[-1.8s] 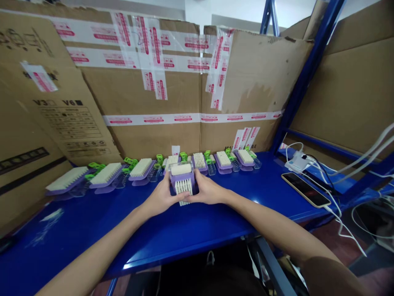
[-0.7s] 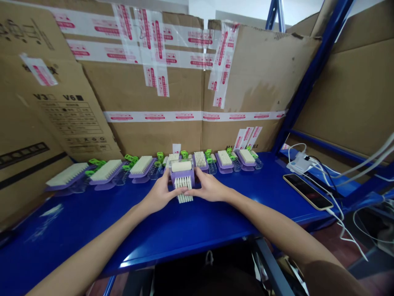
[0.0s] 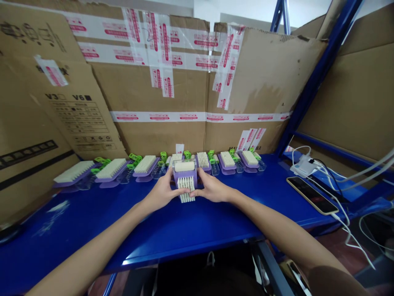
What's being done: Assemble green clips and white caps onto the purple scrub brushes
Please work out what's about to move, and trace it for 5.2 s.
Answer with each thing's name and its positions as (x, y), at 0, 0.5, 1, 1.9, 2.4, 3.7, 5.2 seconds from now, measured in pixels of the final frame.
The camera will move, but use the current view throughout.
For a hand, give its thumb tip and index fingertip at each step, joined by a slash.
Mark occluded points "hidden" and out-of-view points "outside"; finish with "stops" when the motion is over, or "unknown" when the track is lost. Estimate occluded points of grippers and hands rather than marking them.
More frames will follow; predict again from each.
left hand: (190, 188)/(184, 170) (190, 188)/(184, 170) (190, 187)/(183, 169) (190, 188)/(183, 169) (190, 188)/(183, 168) (191, 189)/(186, 171) (183, 180)/(182, 168)
right hand: (187, 196)/(189, 173) (187, 195)/(189, 175) (188, 193)/(190, 177) (188, 194)/(191, 178) (189, 194)/(190, 177) (190, 192)/(190, 175) (187, 188)/(191, 167)

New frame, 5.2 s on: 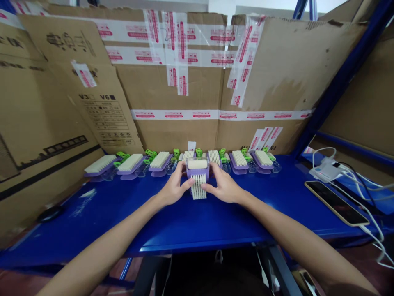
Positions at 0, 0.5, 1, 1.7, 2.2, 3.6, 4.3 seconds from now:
left hand: (195, 177)/(194, 165) (193, 177)/(191, 163) (194, 178)/(192, 165) (202, 184)/(193, 166) (202, 184)/(192, 166) (200, 182)/(194, 165) (204, 190)/(199, 164)
right hand: (199, 185)/(203, 165) (206, 179)/(209, 162) (209, 177)/(208, 179) (212, 175)/(209, 179) (213, 176)/(211, 179) (208, 175)/(208, 166) (200, 183)/(209, 156)

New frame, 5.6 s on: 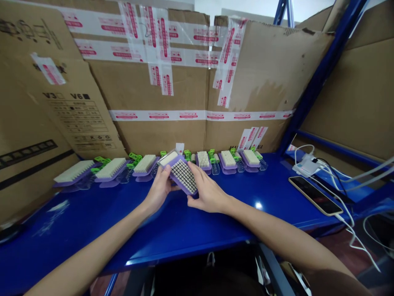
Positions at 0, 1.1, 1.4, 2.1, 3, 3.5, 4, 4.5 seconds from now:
purple scrub brush with green clip and cap: (181, 173) (185, 171) (191, 160) (281, 155) (279, 159) (284, 159) stops
left hand: (170, 164)/(176, 163) (173, 164)/(178, 162) (174, 166)/(177, 165) (178, 169)/(178, 165) (181, 172)/(180, 166) (181, 172)/(181, 172) (180, 172)/(178, 174) (178, 172)/(173, 174)
right hand: (189, 196)/(188, 160) (189, 188)/(179, 171) (198, 176)/(189, 161) (276, 154)/(282, 148) (276, 155)/(276, 151) (259, 152)/(261, 150) (253, 149)/(254, 150) (250, 152)/(250, 153)

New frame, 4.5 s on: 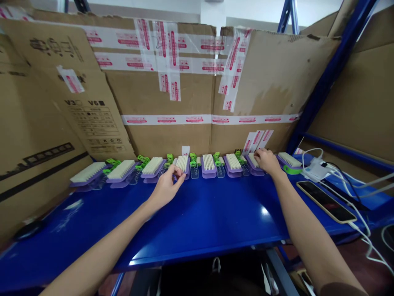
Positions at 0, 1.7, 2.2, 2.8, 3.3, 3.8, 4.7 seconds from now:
left hand: (184, 175)/(179, 177) (182, 173)/(180, 172) (185, 176)/(184, 177) (187, 178)/(186, 180) stops
right hand: (256, 156)/(255, 157) (263, 158)/(264, 155) (262, 160)/(265, 157) (263, 160)/(267, 158) (264, 161)/(268, 158) (255, 155)/(256, 151) (254, 159)/(254, 156)

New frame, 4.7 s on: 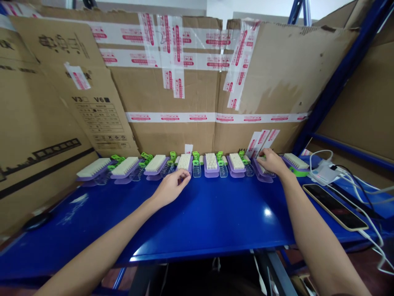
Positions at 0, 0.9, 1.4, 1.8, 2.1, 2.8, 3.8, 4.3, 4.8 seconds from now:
purple scrub brush with white bristles: (263, 169) (270, 176) (264, 190) (243, 195) (221, 197) (205, 188) (199, 186) (210, 202) (201, 195)
left hand: (189, 177)/(189, 179) (190, 178)/(191, 179) (192, 180)/(193, 182) (197, 185)/(197, 186) (206, 211)/(205, 185) (201, 201)/(197, 178) (204, 197)/(199, 170) (217, 218)/(219, 187) (202, 203)/(208, 183)
right hand: (258, 159)/(258, 156) (258, 162)/(262, 165) (256, 168)/(262, 173) (240, 173)/(245, 177) (222, 175)/(224, 179) (215, 172)/(218, 180) (208, 192)/(209, 194) unknown

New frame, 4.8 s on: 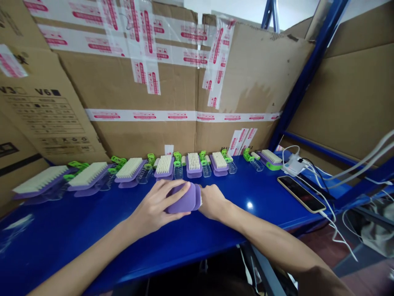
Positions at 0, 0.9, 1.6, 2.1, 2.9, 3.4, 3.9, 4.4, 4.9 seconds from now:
purple scrub brush with white bristles: (183, 198) (168, 179) (181, 174) (178, 180) (177, 186) (179, 184) (182, 187) (182, 190) (182, 190)
left hand: (185, 207)/(189, 184) (168, 185)/(148, 158) (177, 189)/(168, 169) (177, 187)/(170, 175) (180, 195)/(174, 171) (180, 191)/(176, 172) (184, 200)/(175, 177) (186, 202)/(178, 178) (177, 194)/(173, 175)

